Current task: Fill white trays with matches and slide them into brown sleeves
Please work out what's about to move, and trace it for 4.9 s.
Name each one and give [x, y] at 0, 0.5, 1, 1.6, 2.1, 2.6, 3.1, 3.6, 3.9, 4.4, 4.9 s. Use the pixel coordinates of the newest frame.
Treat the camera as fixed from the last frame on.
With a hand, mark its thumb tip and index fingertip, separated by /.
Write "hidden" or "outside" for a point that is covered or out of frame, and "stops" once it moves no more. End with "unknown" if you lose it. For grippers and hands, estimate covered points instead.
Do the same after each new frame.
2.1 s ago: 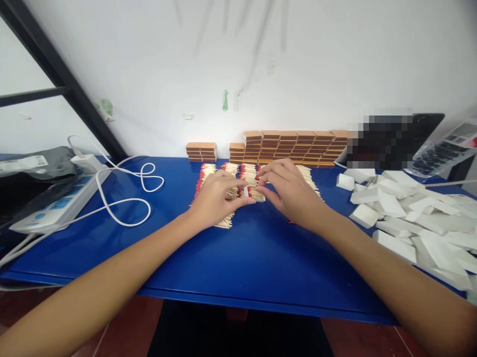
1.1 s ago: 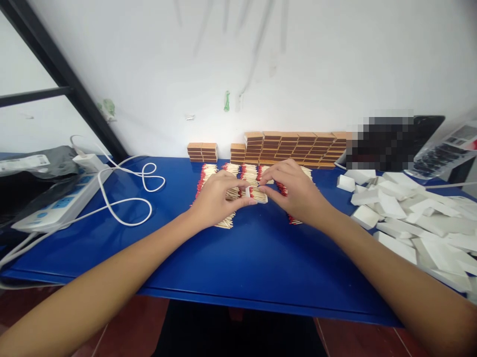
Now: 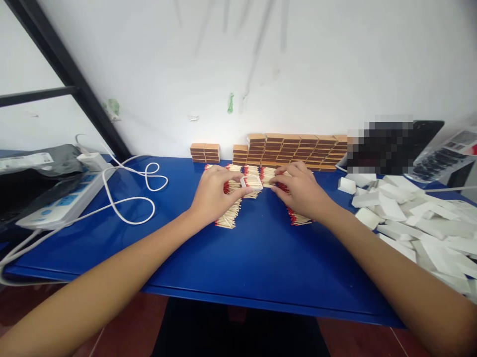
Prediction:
left hand: [254, 190]/[245, 180] [253, 191]/[245, 181] [253, 191]/[245, 180] [254, 192]/[246, 181] [253, 193]/[245, 180] [252, 193]/[244, 180] [258, 200]/[253, 186] [256, 195]/[248, 182] stops
right hand: [272, 186]/[268, 186] [271, 188]/[270, 190] [271, 188]/[271, 189] [271, 189]/[271, 190] [273, 189]/[275, 192] [276, 181]/[276, 185] [266, 187]/[265, 191] [273, 181]/[267, 183] [272, 186]/[270, 189] [272, 189]/[274, 192] [272, 190]/[275, 193]

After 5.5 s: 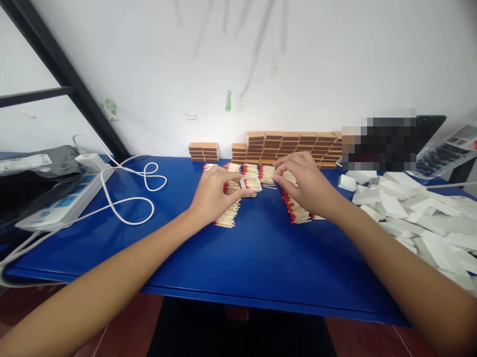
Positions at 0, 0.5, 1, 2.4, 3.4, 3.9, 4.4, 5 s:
white matchbox tray: [251, 184] [254, 188] [254, 188] [256, 189] [261, 176] [274, 160] [276, 158] [267, 166]
brown matchbox sleeve: [239, 146] [239, 146] [239, 146] [239, 146] [239, 146] [239, 146] [240, 139] [247, 164]
left hand: [252, 193]/[245, 180] [256, 199]/[251, 184] [258, 197]/[251, 187] [257, 197]/[251, 187] [233, 164]/[229, 161] [234, 145]/[230, 153] [232, 137]/[226, 147] [245, 160]/[234, 174]
right hand: [274, 178]/[275, 182] [261, 190]/[260, 193] [263, 190]/[251, 190] [263, 191]/[253, 191] [266, 183]/[270, 177] [279, 168]/[283, 164] [280, 167]/[285, 163] [269, 175]/[281, 170]

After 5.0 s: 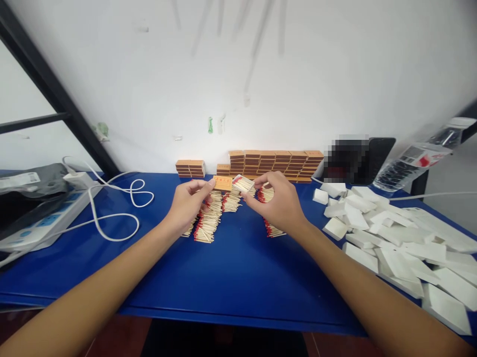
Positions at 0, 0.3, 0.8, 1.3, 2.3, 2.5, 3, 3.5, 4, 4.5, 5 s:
white matchbox tray: [243, 184] [240, 187] [237, 189] [240, 187] [239, 188] [239, 188] [235, 190] [239, 187] [239, 188] hidden hidden
brown matchbox sleeve: [223, 183] [222, 183] [220, 185] [221, 183] [219, 186] [219, 186] [221, 188] [220, 187] [222, 188] [223, 188] [229, 196]
left hand: [220, 180]/[214, 191] [219, 181]/[214, 192] [218, 179]/[213, 191] [217, 179]/[217, 183] [222, 194]/[223, 184] [223, 194]/[224, 184] [224, 195]/[225, 185] [224, 193]/[224, 184] [226, 198]/[225, 182] [229, 200]/[226, 184] [235, 207]/[232, 190]
right hand: [245, 193]/[255, 188] [242, 196]/[250, 190] [243, 198]/[249, 190] [243, 195]/[248, 188] [241, 197]/[245, 186] [242, 194]/[241, 180] [242, 200]/[230, 192] [240, 193]/[241, 180] [237, 194]/[237, 181] [225, 211]/[226, 183] [233, 207]/[231, 192]

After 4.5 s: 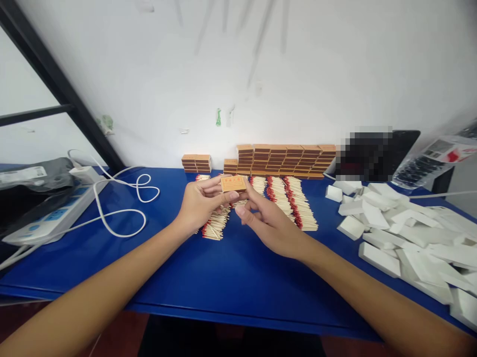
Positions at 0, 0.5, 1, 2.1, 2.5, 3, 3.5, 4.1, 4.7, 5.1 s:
brown matchbox sleeve: [233, 184] [239, 193] [226, 177] [218, 166] [219, 167] stops
white matchbox tray: [334, 193] [334, 193] [334, 193] [334, 193] [334, 193] [334, 193] [290, 196] [238, 200] [222, 180] [224, 183]
left hand: [240, 197]/[236, 180] [246, 204]/[242, 186] [225, 182]/[225, 168] [215, 167]/[216, 170] [215, 167]/[216, 170] [229, 161]/[224, 160] [211, 175]/[212, 176] [238, 211]/[236, 189] [220, 187]/[221, 174] [221, 190]/[221, 178]
right hand: [236, 208]/[236, 179] [244, 204]/[241, 188] [249, 196]/[246, 180] [257, 194]/[253, 200] [256, 195]/[253, 200] [263, 190]/[259, 195] unknown

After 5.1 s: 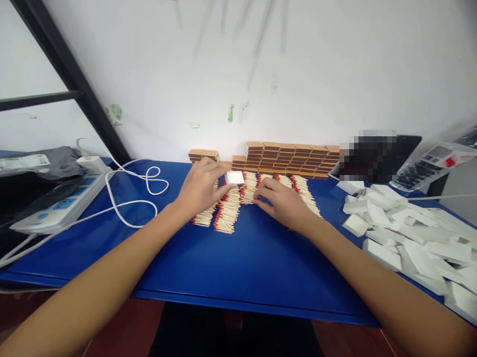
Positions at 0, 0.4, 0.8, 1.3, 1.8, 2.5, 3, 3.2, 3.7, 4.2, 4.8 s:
white matchbox tray: [234, 178] [235, 178] [248, 194] [251, 196] [238, 180] [238, 180] [239, 184] [248, 190] [251, 194] [240, 177] [239, 179]
left hand: [233, 184]/[233, 171] [234, 186]/[234, 173] [246, 203]/[246, 187] [249, 206]/[249, 190] [235, 186]/[235, 174] [235, 188]/[235, 175] [237, 192]/[237, 178] [245, 199]/[244, 183] [250, 206]/[250, 191] [237, 186]/[234, 173] [239, 186]/[235, 174]
right hand: [258, 198]/[256, 201] [261, 198]/[260, 199] [264, 195]/[263, 196] [260, 195]/[258, 199] [258, 200]/[254, 199] [260, 198]/[260, 201] [265, 189]/[267, 192] [263, 191]/[263, 193] [261, 197]/[256, 200] [260, 198]/[259, 200] [255, 205]/[255, 208]

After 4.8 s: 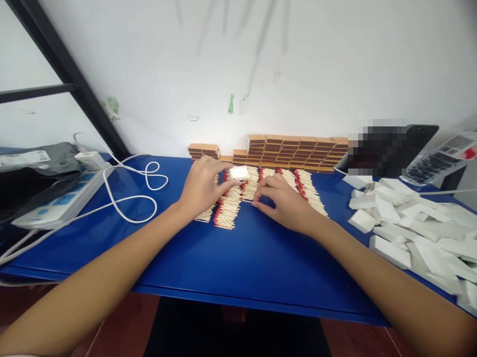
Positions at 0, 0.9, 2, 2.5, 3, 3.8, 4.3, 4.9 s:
white matchbox tray: [238, 174] [239, 175] [240, 175] [240, 174] [240, 178] [249, 190] [241, 179] [242, 183]
red-tipped match: [248, 201] [248, 204] [252, 201] [252, 204] [261, 194] hidden hidden hidden
red-tipped match: hidden hidden hidden hidden [252, 202] [252, 202] [252, 202] [261, 196]
left hand: [238, 181]/[234, 169] [238, 183]/[235, 169] [238, 184]/[235, 170] [238, 183]/[235, 171] [238, 187]/[236, 173] [248, 201]/[247, 184] [238, 188]/[237, 173] [240, 193]/[238, 178]
right hand: [255, 201]/[256, 204] [254, 198]/[256, 202] [258, 201]/[262, 205] [257, 202]/[261, 206] [266, 194]/[269, 198] [260, 192]/[257, 193] [256, 202]/[259, 205] [266, 195]/[270, 199]

